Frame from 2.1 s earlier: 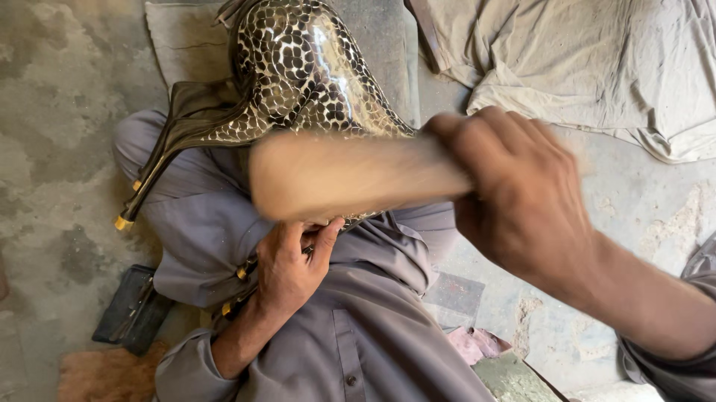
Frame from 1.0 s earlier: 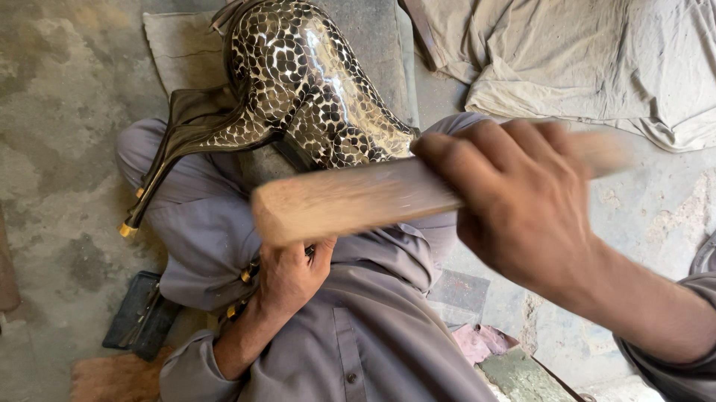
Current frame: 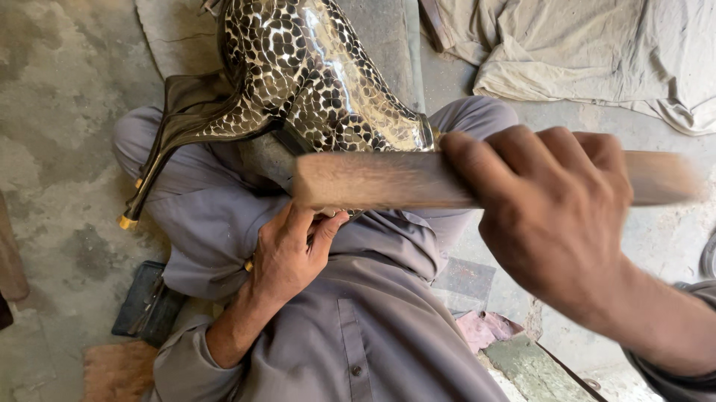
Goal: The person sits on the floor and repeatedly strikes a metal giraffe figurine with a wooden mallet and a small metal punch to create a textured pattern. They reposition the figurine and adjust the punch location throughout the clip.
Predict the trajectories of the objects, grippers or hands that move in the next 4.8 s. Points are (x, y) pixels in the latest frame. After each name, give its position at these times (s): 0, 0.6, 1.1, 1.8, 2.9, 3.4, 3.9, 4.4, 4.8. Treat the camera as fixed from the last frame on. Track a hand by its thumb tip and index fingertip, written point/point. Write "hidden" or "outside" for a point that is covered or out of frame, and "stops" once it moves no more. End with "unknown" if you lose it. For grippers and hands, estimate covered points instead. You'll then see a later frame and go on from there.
flat wooden mallet: (492, 181) (424, 167) (424, 144) (378, 135) (448, 166) (443, 172) (443, 175) (425, 217) (433, 220)
small metal punch: (329, 211) (270, 186) (306, 179) (283, 187) (235, 186) (238, 193) (256, 197) (326, 218) (333, 212)
black and brass giraffe figurine: (313, 87) (313, 87) (313, 87) (313, 87) (313, 87) (313, 87) (313, 87) (278, 103) (277, 94)
left hand: (344, 218)/(328, 205) (289, 203)/(274, 177) (311, 201)/(304, 176) (303, 199)/(287, 195) (243, 192)/(242, 184) (248, 200)/(245, 185) (280, 215)/(264, 185) (308, 232)/(321, 205) (311, 227)/(324, 200)
right hand: (488, 164)/(460, 142) (436, 162)/(412, 138) (444, 152)/(438, 113) (425, 130)/(393, 95) (415, 187)/(432, 168) (414, 193)/(429, 177) (411, 198)/(430, 182) (439, 228)/(431, 187) (426, 252)/(439, 212)

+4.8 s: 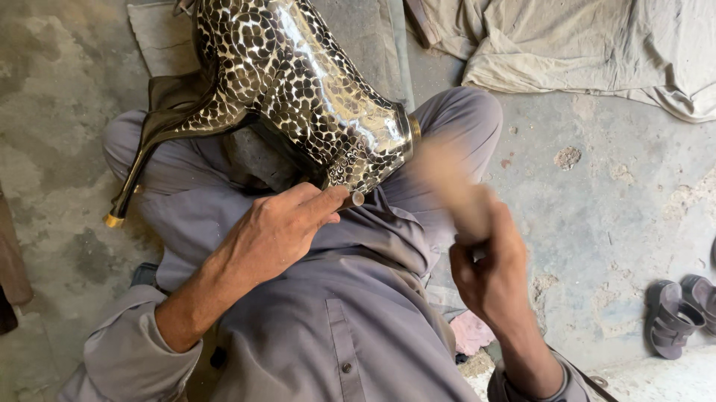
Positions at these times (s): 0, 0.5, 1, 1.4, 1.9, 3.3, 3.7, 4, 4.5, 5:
flat wooden mallet: (464, 204) (456, 224) (474, 241) (473, 229) (463, 226) (497, 112) (496, 117) (475, 135) (470, 161) (494, 134)
small metal punch: (355, 200) (356, 199) (360, 198) (363, 197) hidden (327, 176) (328, 175) (328, 175) (322, 181) (326, 169)
left hand: (331, 218)/(346, 187) (331, 217)/(349, 183) (324, 217)/(355, 182) (328, 213)/(355, 179) (329, 212)/(352, 183) (328, 198)/(322, 168) (326, 200)/(324, 164) (327, 199)/(327, 159) (326, 200)/(324, 161) (326, 194)/(324, 160)
right hand: (457, 241)/(471, 194) (468, 248)/(472, 209) (483, 259)/(479, 207) (490, 260)/(487, 210) (479, 243)/(470, 194) (467, 172)/(464, 131) (471, 170)/(473, 123) (467, 175)/(472, 126) (482, 176)/(472, 125) (488, 165)/(491, 109)

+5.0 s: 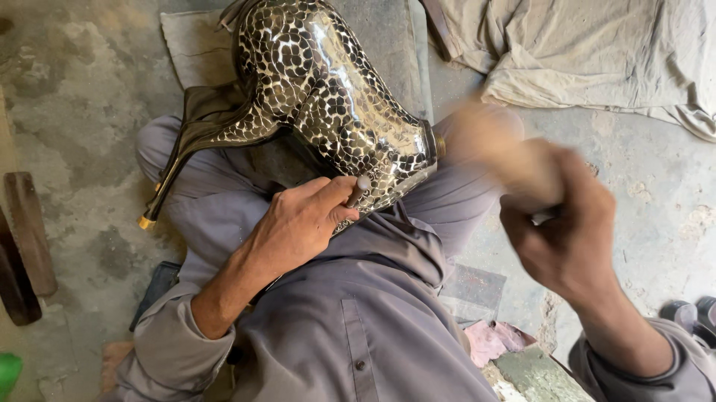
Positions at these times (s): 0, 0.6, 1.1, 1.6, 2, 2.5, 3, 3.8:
flat wooden mallet: (520, 170) (482, 175) (450, 162) (466, 172) (467, 177) (449, 169) (474, 188) (479, 176)
small metal punch: (359, 191) (321, 210) (330, 212) (334, 214) (334, 213) (335, 211) (335, 217) (314, 209)
left hand: (357, 213)/(358, 183) (339, 224)/(324, 206) (343, 224)/(332, 205) (345, 227)/(337, 204) (345, 226)/(337, 203) (344, 227)/(336, 201) (343, 225)/(336, 200) (332, 222)/(321, 200)
right hand: (512, 197)/(519, 149) (499, 176)/(479, 142) (459, 183)/(452, 153) (471, 166)/(458, 146) (470, 179)/(466, 148) (474, 184)/(462, 152) (481, 192)/(459, 160) (490, 179)/(477, 157)

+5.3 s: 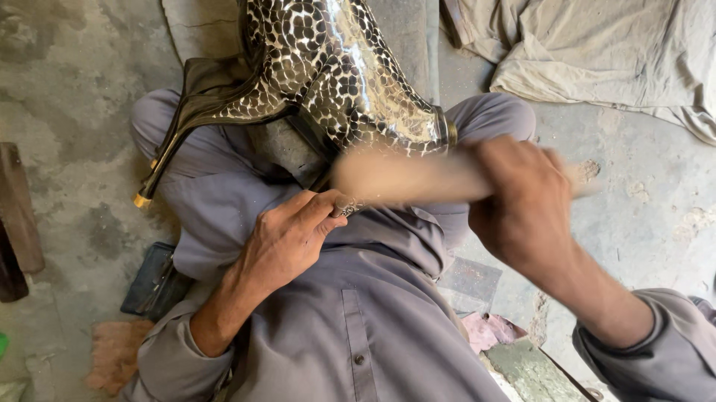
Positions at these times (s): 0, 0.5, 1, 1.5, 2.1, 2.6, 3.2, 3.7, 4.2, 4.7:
flat wooden mallet: (461, 178) (466, 187) (479, 182) (493, 163) (463, 186) (462, 190) (480, 184) (454, 189) (498, 183) (473, 195)
left hand: (344, 220)/(340, 196) (340, 219)/(342, 185) (341, 216)/(336, 188) (337, 226)/(331, 204) (339, 226)/(337, 200) (339, 228)/(347, 195) (336, 227)/(335, 199) (335, 233)/(340, 198) stops
right hand: (478, 186)/(473, 147) (482, 202)/(478, 167) (489, 186)/(479, 165) (464, 194)/(465, 174) (474, 197)/(466, 162) (479, 196)/(467, 164) (489, 185)/(474, 159) (464, 202)/(467, 171) (465, 210)/(471, 179) (473, 216)/(463, 183)

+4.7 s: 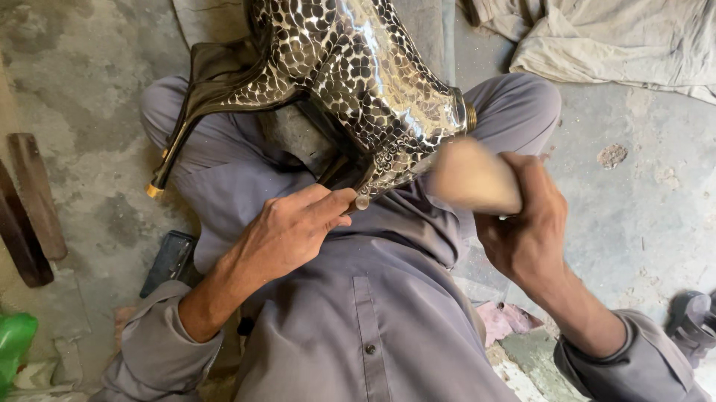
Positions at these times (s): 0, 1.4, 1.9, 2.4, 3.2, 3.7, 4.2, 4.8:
flat wooden mallet: (490, 182) (463, 196) (469, 204) (479, 179) (463, 203) (479, 180) (448, 192) (462, 182)
small metal punch: (360, 202) (352, 209) (349, 209) (334, 212) (344, 208) (322, 209) (323, 217) (303, 230)
left hand: (342, 220)/(357, 189) (339, 226)/(355, 192) (334, 221)/(351, 197) (332, 226)/(335, 201) (325, 224)/(343, 194) (327, 227)/(325, 199) (320, 232)/(322, 212) (304, 238)/(304, 220)
right hand: (489, 204)/(479, 169) (468, 200)/(470, 169) (474, 215)/(471, 179) (474, 185)/(467, 160) (474, 221)/(472, 185) (474, 186)/(471, 160) (462, 203)/(455, 172) (463, 194)/(456, 161)

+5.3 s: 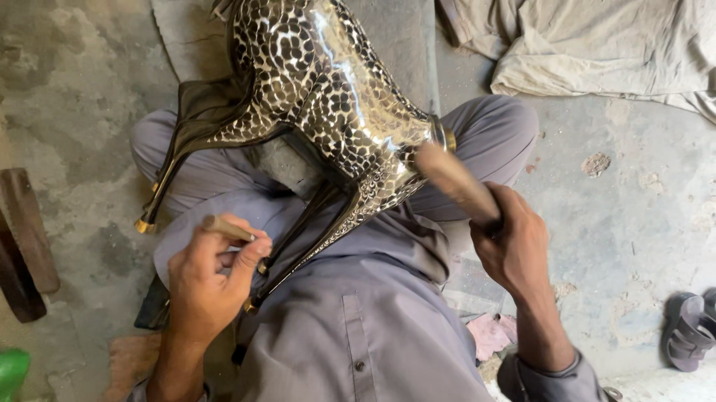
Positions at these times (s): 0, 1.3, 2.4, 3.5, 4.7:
flat wooden mallet: (470, 195) (528, 176) (585, 113) (578, 106) (613, 167)
small metal punch: (229, 229) (360, 164) hidden (407, 147) (424, 129)
black and brass giraffe figurine: (324, 95) (359, 91) (473, 24) stops
left hand: (262, 240)/(248, 231) (391, 180)/(370, 147) (436, 164)/(431, 151) (426, 161)/(418, 144) (451, 150)/(436, 141)
right hand: (480, 221)/(486, 184) (509, 209)/(534, 181) (656, 122)/(664, 63) (629, 118)/(636, 83) (636, 176)/(630, 146)

